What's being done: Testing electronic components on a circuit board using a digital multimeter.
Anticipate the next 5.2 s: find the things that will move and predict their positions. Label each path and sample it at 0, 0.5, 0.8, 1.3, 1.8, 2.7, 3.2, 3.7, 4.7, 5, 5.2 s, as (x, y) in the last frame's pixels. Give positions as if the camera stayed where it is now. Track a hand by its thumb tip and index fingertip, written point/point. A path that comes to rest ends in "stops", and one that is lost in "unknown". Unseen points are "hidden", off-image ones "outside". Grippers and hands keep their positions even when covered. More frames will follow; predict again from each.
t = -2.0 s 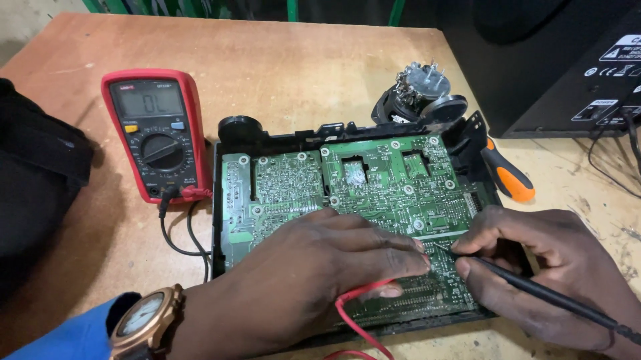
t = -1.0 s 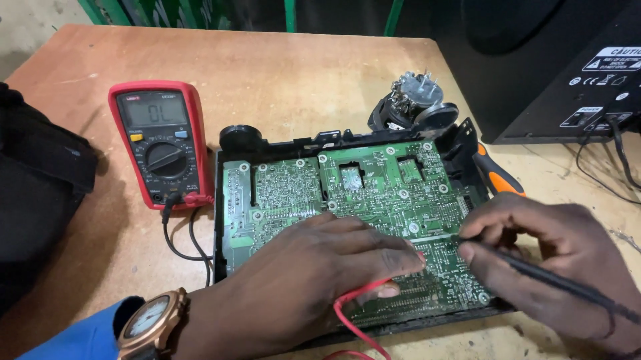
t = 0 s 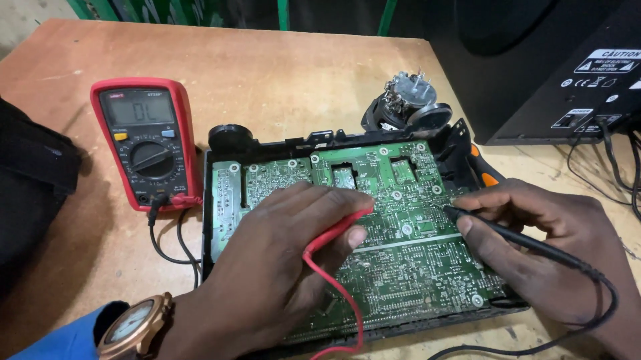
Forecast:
red multimeter probe: (338, 229) (321, 213) (334, 220) (398, 201) (388, 198) (390, 202) (389, 208) (387, 200) stops
black multimeter probe: (511, 235) (510, 236) (530, 229) (545, 224) (538, 227) (517, 237) (514, 235) (514, 240) stops
left hand: (361, 235)/(374, 207) (344, 214)/(351, 211) (357, 228)/(369, 200) (423, 216)/(435, 193) (413, 205)/(423, 190) (414, 206)/(427, 198) (411, 211)/(429, 199) (414, 205)/(422, 200) (409, 206)/(422, 209) (412, 205)/(421, 206) (413, 202)/(417, 214)
right hand: (460, 224)/(455, 211) (462, 224)/(459, 209) (475, 211)/(481, 199) (482, 199)/(487, 202) (478, 206)/(478, 206) (459, 224)/(452, 214) (458, 221)/(453, 217) (458, 222)/(452, 216) (452, 222)/(446, 213) (454, 224)/(449, 216) (457, 224)/(451, 215)

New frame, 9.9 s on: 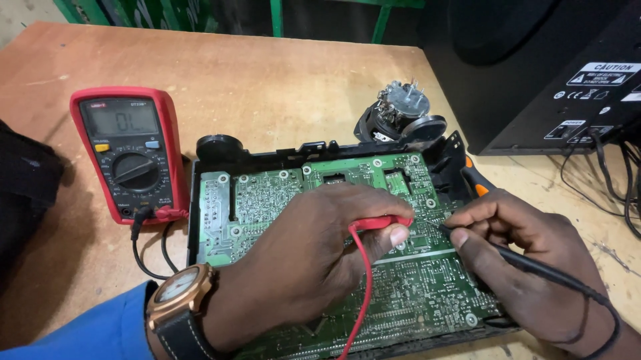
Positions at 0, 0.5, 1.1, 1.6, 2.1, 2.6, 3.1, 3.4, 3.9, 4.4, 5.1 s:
red multimeter probe: (382, 222) (382, 222) (385, 229) (385, 230) (384, 230) (383, 232) (386, 232) (385, 231) (386, 233) (387, 234) (385, 243)
black multimeter probe: (512, 258) (504, 259) (533, 246) (520, 278) (520, 280) (520, 279) (520, 275) (516, 273) (522, 269) (520, 277) (518, 277)
left hand: (407, 227)/(413, 226) (406, 228)/(417, 226) (410, 237)/(427, 219) (403, 240)/(425, 218) (407, 242)/(424, 217) (404, 241)/(422, 219) (405, 242)/(424, 225) (406, 241)/(423, 226) (408, 247)/(423, 223) (406, 249)/(424, 221) (404, 252)/(430, 225)
right hand: (455, 236)/(449, 235) (447, 239)/(440, 233) (462, 236)/(462, 223) (455, 258)/(454, 251) (450, 260)/(447, 251) (452, 258)/(445, 251) (455, 257)/(449, 249) (452, 252)/(447, 245) (458, 251)/(460, 247) (454, 255)/(455, 251) (453, 257)/(451, 250)

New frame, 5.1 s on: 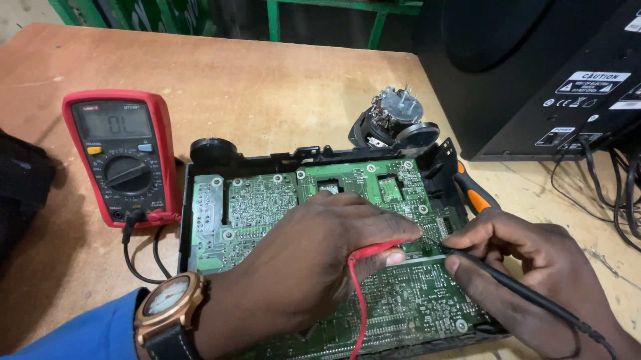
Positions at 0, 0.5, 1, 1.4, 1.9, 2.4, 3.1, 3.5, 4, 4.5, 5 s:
black multimeter probe: (510, 283) (507, 285) (510, 282) (504, 276) (502, 276) (501, 277) (502, 277) (508, 279) (508, 278) (501, 273) (498, 275)
left hand: (397, 257)/(423, 231) (400, 255)/(424, 231) (400, 252)/(420, 227) (401, 251)/(421, 230) (402, 252)/(417, 228) (401, 248)/(417, 229) (395, 249)/(417, 228) (404, 248)/(413, 236) (407, 257)/(421, 240) (411, 258)/(420, 257) (407, 260)/(423, 251)

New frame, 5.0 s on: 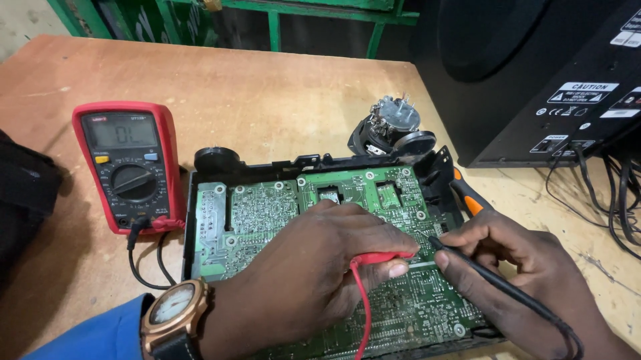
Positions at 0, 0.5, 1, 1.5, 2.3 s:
red multimeter probe: (383, 258) (384, 259) (379, 245) stops
black multimeter probe: (495, 280) (494, 280) (500, 280) (504, 289) (505, 289)
left hand: (404, 265)/(420, 257) (405, 268)/(421, 258) (395, 253)/(411, 238) (399, 253)/(406, 243) (397, 260)/(413, 238)
right hand: (437, 259)/(442, 257) (438, 260)/(441, 255) (442, 259)/(447, 253) (444, 270)/(454, 268) (445, 268)/(455, 270)

